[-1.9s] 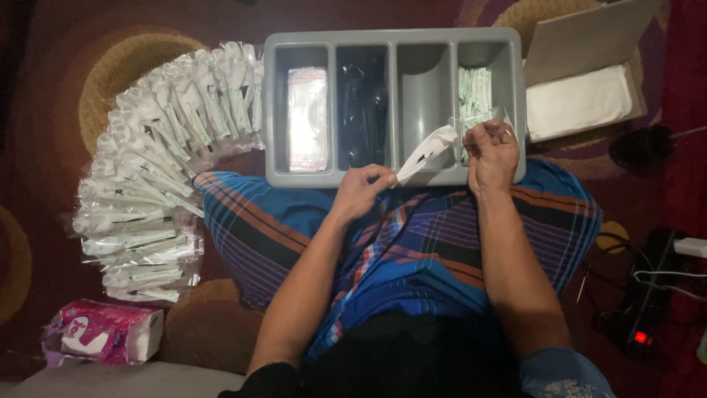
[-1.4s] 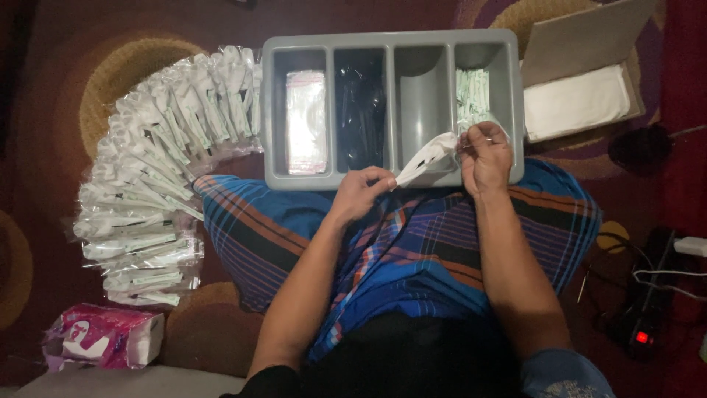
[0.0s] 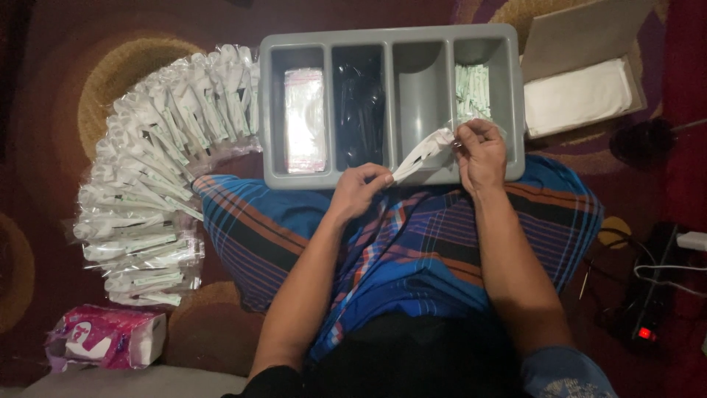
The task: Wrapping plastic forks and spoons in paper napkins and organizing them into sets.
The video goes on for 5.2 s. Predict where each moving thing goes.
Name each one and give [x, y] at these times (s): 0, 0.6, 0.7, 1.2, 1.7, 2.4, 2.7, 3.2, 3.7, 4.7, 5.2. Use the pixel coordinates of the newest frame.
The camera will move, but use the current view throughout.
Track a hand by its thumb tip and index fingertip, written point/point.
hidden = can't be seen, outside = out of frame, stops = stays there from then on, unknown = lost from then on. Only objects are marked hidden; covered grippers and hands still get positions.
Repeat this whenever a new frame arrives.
napkin-wrapped plastic cutlery: [424, 153] [417, 148] [405, 139] [413, 145] [423, 149] [422, 146] [422, 141] [385, 115] [376, 114] [383, 116] [403, 125]
clear plastic sleeve: [472, 133] [471, 130] [472, 124] [475, 125] [462, 130] [435, 136] [426, 135] [388, 95] [379, 100] [386, 102] [408, 109]
green-and-white toothpick packet: hidden hidden hidden hidden hidden hidden hidden hidden [484, 129] [383, 173] [391, 166]
left hand: [392, 179]/[393, 179] [385, 175]/[386, 177] [379, 171]/[380, 172] [384, 174]/[384, 176] [390, 176]/[390, 176] [389, 175]/[390, 177] [391, 172]/[392, 175] [373, 156]/[376, 157] [368, 156]/[371, 156] [373, 159]/[373, 158] [387, 166]/[387, 164]
right hand: [466, 128]/[476, 123] [469, 128]/[479, 120] [471, 127]/[482, 120] [474, 123]/[484, 119] [458, 126]/[468, 121] [417, 149]/[427, 145] [414, 153]/[420, 145] [478, 137]/[480, 124] [474, 130]/[481, 120] [386, 176]/[385, 172] [392, 168]/[399, 165]

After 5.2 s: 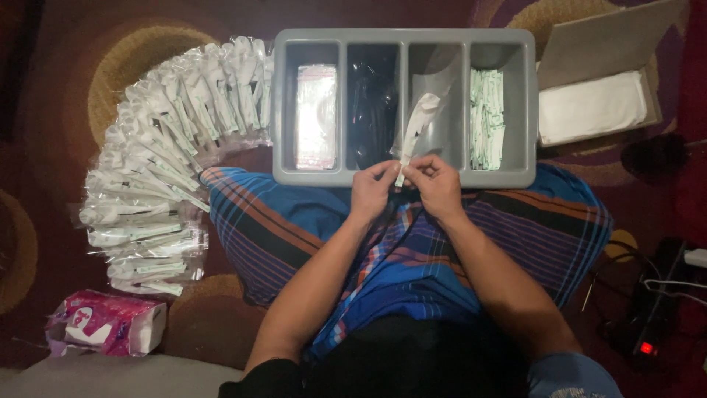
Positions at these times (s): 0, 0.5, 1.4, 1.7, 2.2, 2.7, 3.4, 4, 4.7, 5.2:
napkin-wrapped plastic cutlery: [418, 126] [420, 127] [422, 128] [426, 132] [432, 139] [439, 143] [446, 134] [447, 132] [456, 125] [414, 129]
clear plastic sleeve: [423, 111] [424, 112] [427, 112] [431, 117] [434, 131] [439, 140] [445, 137] [444, 135] [452, 131] [413, 131]
green-and-white toothpick packet: [403, 167] [409, 163] [418, 151] [420, 154] [424, 159] [428, 164] [433, 154] [431, 154] [438, 146] [404, 153]
left hand: [399, 167]/[398, 165] [402, 170]/[402, 166] [404, 174]/[403, 168] [407, 178]/[406, 172] [410, 181]/[410, 175] [412, 184]/[412, 181] [411, 181]/[402, 163] [408, 181]/[400, 165] [399, 169]/[401, 161] [388, 176]/[384, 166]
right hand: [405, 169]/[411, 166] [410, 166]/[418, 164] [411, 171]/[415, 154] [443, 146]/[440, 134] [435, 153]/[439, 142] [439, 145]/[439, 141] [430, 150]/[438, 145] [421, 155]/[429, 149] [430, 151]/[437, 142] [402, 170]/[414, 162]

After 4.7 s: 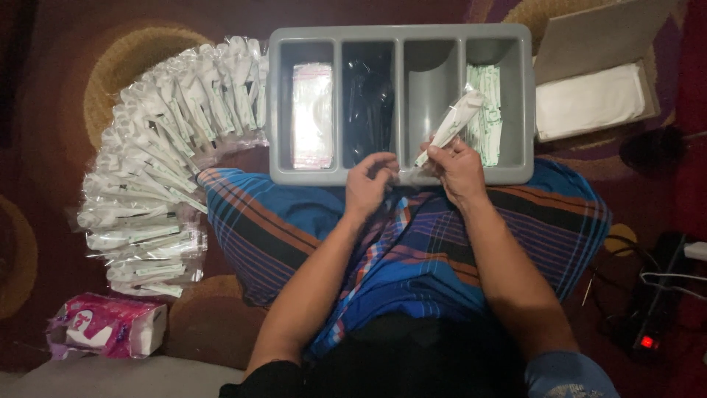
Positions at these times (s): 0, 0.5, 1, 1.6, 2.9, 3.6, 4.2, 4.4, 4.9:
napkin-wrapped plastic cutlery: [453, 124] [411, 128] [206, 93] hidden hidden hidden hidden hidden hidden
clear plastic sleeve: [449, 129] [409, 130] [206, 93] hidden hidden hidden hidden hidden hidden
green-and-white toothpick packet: [435, 145] [401, 152] hidden hidden hidden hidden hidden hidden hidden
left hand: [396, 168]/[397, 160] [385, 175]/[381, 165] [236, 117]/[231, 115] [230, 123]/[219, 122] [263, 120]/[260, 120] stops
right hand: [427, 150]/[434, 141] [399, 169]/[411, 161] [394, 165]/[394, 153] [412, 157]/[412, 144] [552, 113]/[555, 112] stops

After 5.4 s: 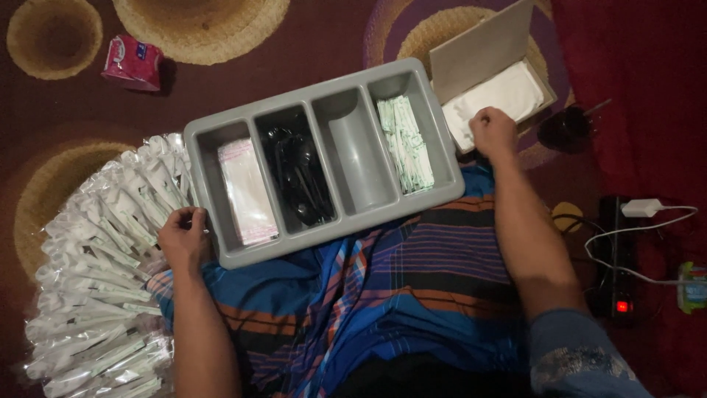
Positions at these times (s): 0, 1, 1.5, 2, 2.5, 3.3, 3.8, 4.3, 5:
white paper napkin: [494, 102] [494, 102] [494, 102] [495, 105] [506, 95] [375, 197] [371, 218] [364, 201] [374, 190]
left hand: [201, 211]/[198, 212] [200, 211]/[196, 212] [201, 212]/[197, 212] [199, 211]/[196, 212] [199, 211]/[195, 212] [354, 246]/[341, 208] [351, 233]/[346, 224] [350, 241]/[342, 229] [280, 191]/[271, 183]
right hand: [475, 121]/[477, 122] [464, 137]/[473, 129] [467, 137]/[472, 131] [470, 132]/[474, 131] [493, 112]/[497, 111] [398, 202]/[392, 205] [373, 217]/[359, 206] [375, 206]/[361, 196] [397, 184]/[372, 181]

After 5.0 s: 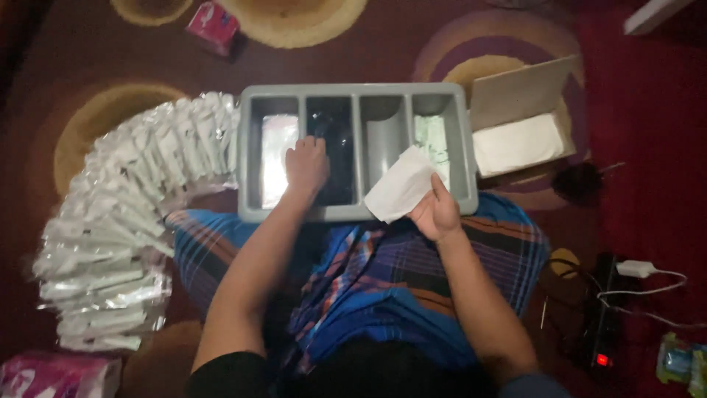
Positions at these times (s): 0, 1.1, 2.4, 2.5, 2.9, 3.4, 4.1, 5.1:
white paper napkin: [402, 185] [414, 177] [403, 194] [406, 191] [415, 191] [399, 197] [398, 188] [405, 186]
black plastic spork: hidden [392, 166] [404, 188] [406, 189] [412, 197] [402, 199] [396, 196] [402, 203]
left hand: [324, 158]/[318, 148] [372, 199]/[376, 178] [393, 218]/[385, 206] [393, 219]/[385, 209] [397, 226]/[391, 218] [392, 222]/[386, 215] [395, 215]/[387, 214] [393, 188]/[378, 167]
right hand: [436, 172]/[412, 166] [436, 171]/[420, 157] [413, 188]/[411, 176] [420, 184]/[417, 172] [440, 168]/[430, 160] [415, 188]/[409, 174] [420, 185]/[422, 172] [399, 186]/[403, 185]

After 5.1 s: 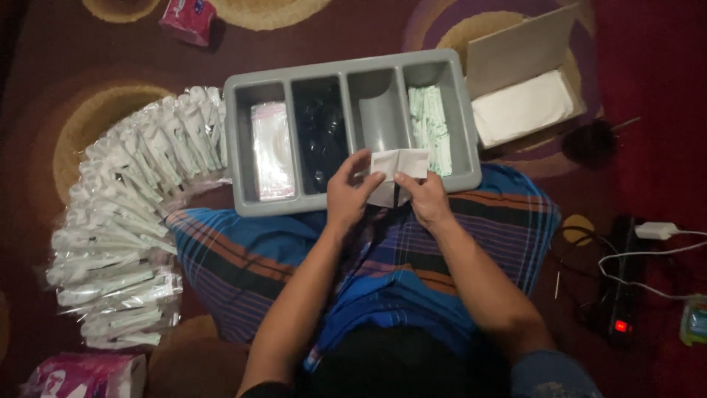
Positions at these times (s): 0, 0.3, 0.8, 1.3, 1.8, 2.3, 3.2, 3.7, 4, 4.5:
white paper napkin: [397, 174] [396, 176] [398, 172] [393, 177] [389, 183] [393, 195] [390, 191] [382, 189] [383, 185] [391, 189]
black plastic spork: [397, 190] [396, 194] hidden hidden hidden [392, 209] hidden hidden hidden hidden
left hand: [386, 176]/[369, 155] [386, 168]/[376, 160] [393, 176]/[391, 164] [386, 175]/[374, 164] [387, 179]/[379, 177] [395, 186]/[387, 186] [401, 196]/[386, 175] [383, 177]/[382, 173] [381, 172]/[381, 169] [399, 189]/[390, 171]
right hand: [391, 174]/[396, 172] [385, 173]/[396, 184] [390, 180]/[395, 193] [382, 183]/[392, 194] [382, 193]/[392, 203] [398, 174]/[398, 184] [392, 190]/[401, 191] [382, 204]/[391, 196] [394, 192]/[395, 180] [396, 185]/[400, 182]

